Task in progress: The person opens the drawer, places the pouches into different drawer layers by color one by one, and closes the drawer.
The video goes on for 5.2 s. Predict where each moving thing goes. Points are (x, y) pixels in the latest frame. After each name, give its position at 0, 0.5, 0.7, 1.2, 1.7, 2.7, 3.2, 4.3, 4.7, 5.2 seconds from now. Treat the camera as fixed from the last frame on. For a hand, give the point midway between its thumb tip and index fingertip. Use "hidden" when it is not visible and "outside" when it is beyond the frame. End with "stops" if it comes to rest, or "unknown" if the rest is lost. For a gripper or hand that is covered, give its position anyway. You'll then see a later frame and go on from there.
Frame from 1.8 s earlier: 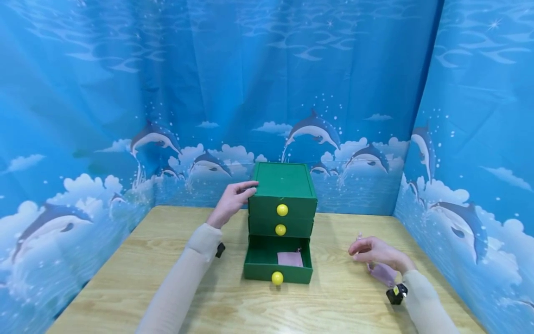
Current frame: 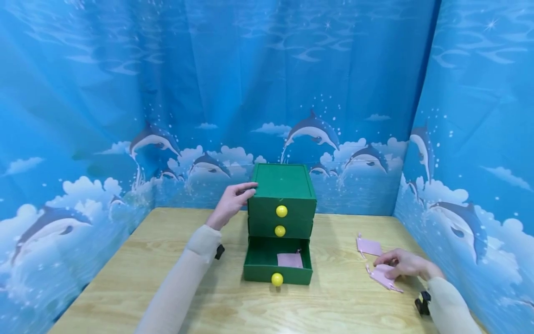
pink drawstring pouch: (384, 275) (376, 273) (369, 269) (355, 259) (345, 252) (328, 245) (317, 240) (288, 253) (282, 255) (283, 259)
right hand: (381, 271) (376, 270) (370, 268) (357, 258) (348, 254) (331, 246) (322, 243) (292, 250) (285, 252) (287, 248)

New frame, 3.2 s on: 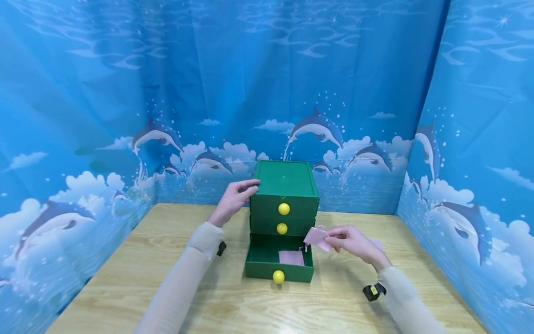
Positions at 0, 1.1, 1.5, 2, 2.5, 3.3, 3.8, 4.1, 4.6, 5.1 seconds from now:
pink drawstring pouch: (319, 238) (290, 251) (284, 253) (285, 257) stops
right hand: (324, 242) (294, 248) (287, 250) (288, 246) (292, 241) (310, 235) (318, 234) (323, 236) (336, 238) (348, 237)

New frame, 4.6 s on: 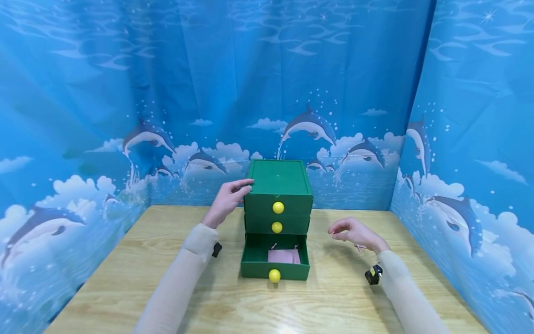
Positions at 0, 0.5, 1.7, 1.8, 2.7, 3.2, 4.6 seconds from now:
pink drawstring pouch: (367, 242) (367, 242) (360, 243) (359, 243) (357, 246) (349, 243) (322, 243)
right hand: (331, 235) (343, 234) (355, 243) (355, 244) (351, 245) (343, 241) (319, 243)

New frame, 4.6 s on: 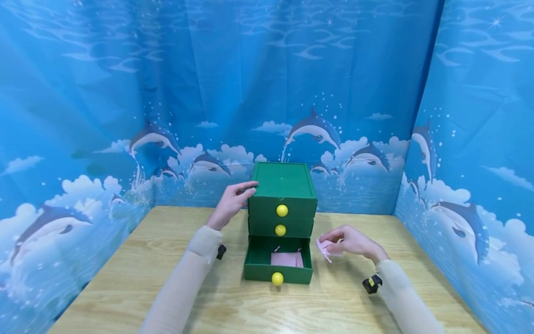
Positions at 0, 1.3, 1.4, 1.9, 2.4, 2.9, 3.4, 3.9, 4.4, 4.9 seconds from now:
pink drawstring pouch: (326, 247) (304, 247) (302, 248) (295, 248) (286, 250) (278, 254) (270, 254) (266, 255) (261, 258) (261, 258)
right hand: (322, 247) (300, 247) (299, 247) (291, 247) (282, 248) (273, 251) (266, 252) (263, 252) (263, 251) (266, 258)

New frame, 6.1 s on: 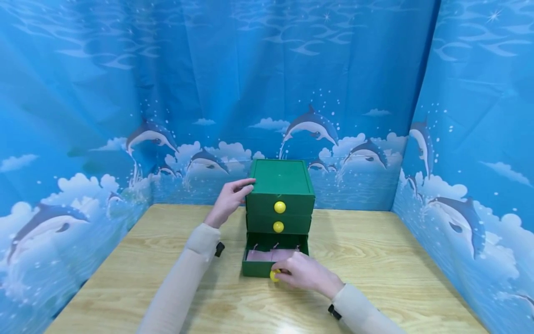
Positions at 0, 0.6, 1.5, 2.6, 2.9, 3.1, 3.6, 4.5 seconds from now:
green drawer with yellow knob: (275, 266) (276, 266) (276, 257) (277, 246) stops
right hand: (272, 279) (270, 279) (272, 266) (274, 251) (274, 248) (273, 246) (274, 245) (302, 232)

